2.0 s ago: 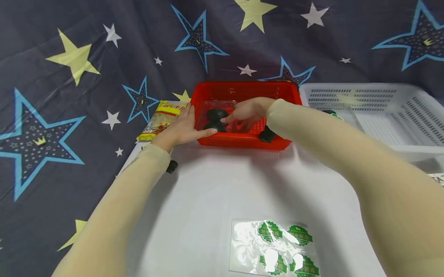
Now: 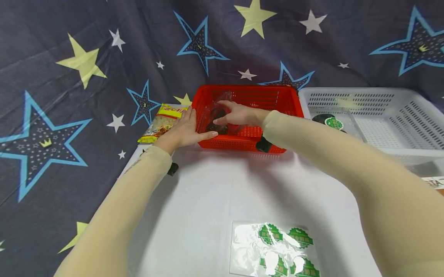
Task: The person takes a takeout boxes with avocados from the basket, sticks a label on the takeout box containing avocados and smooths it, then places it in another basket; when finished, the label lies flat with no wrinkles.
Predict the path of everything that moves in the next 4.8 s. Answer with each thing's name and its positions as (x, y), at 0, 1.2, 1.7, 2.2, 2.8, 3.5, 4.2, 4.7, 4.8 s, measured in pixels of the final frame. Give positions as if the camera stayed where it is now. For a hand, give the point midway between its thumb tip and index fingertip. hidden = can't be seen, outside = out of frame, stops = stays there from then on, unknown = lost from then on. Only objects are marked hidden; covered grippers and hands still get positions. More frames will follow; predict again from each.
clear plastic box of avocados: (221, 116) (275, 130) (285, 189) (271, 180) stops
right hand: (222, 112) (308, 126) (317, 186) (299, 182) (297, 185) (298, 185) (296, 178) (297, 174) (298, 174)

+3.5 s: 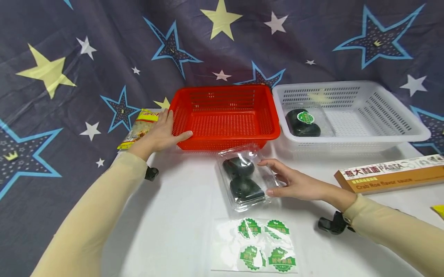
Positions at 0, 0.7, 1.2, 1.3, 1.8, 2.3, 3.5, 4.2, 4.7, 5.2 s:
clear plastic box of avocados: (246, 177) (246, 178) (246, 179) (246, 178) (246, 177) (250, 177) (256, 179) stops
left hand: (187, 121) (239, 172) (240, 170) (240, 170) (243, 172) (242, 171) (243, 176) (226, 193) (227, 202) (227, 203)
right hand: (270, 179) (269, 172) (269, 168) (270, 168) (265, 176) (268, 175) (287, 178) (278, 196) (249, 231) (251, 235)

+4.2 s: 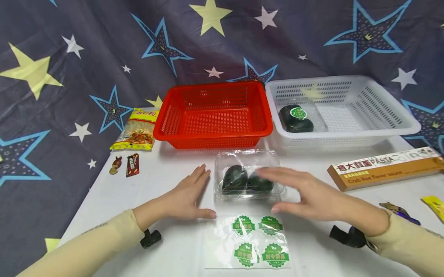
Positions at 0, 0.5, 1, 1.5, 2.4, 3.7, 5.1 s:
round green label sticker: (243, 225) (243, 225) (242, 227) (246, 228) (249, 162) (247, 165) (245, 166)
left hand: (219, 191) (221, 200) (220, 201) unknown
right hand: (270, 193) (243, 229) (244, 232) (251, 230) (248, 165) (252, 170) (256, 179)

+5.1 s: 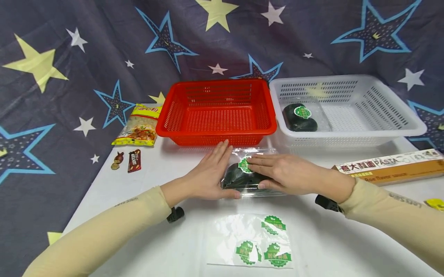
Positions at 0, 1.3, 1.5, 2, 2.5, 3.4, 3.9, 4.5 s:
right hand: (259, 177) (262, 178) (266, 182) (252, 183) (250, 179) (248, 174) (248, 182) (249, 175)

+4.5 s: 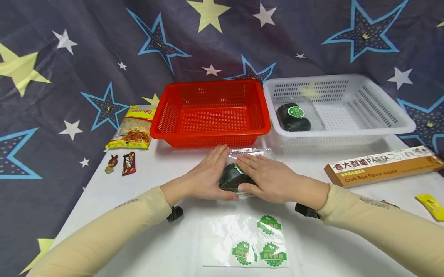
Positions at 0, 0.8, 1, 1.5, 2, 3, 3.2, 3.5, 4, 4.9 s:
right hand: (244, 176) (259, 184) (256, 188) (237, 178) (243, 188) (256, 176) (250, 175) (244, 179) (239, 182) (245, 178)

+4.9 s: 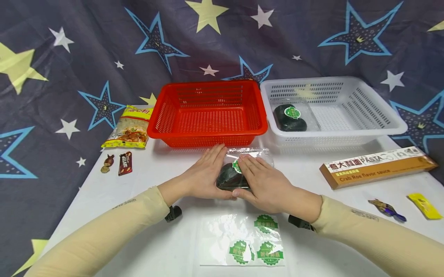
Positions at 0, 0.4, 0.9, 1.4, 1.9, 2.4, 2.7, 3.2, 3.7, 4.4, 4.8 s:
right hand: (242, 178) (253, 183) (240, 185) (233, 175) (246, 173) (256, 179) (253, 184) (237, 174) (237, 179) (239, 173) (250, 177)

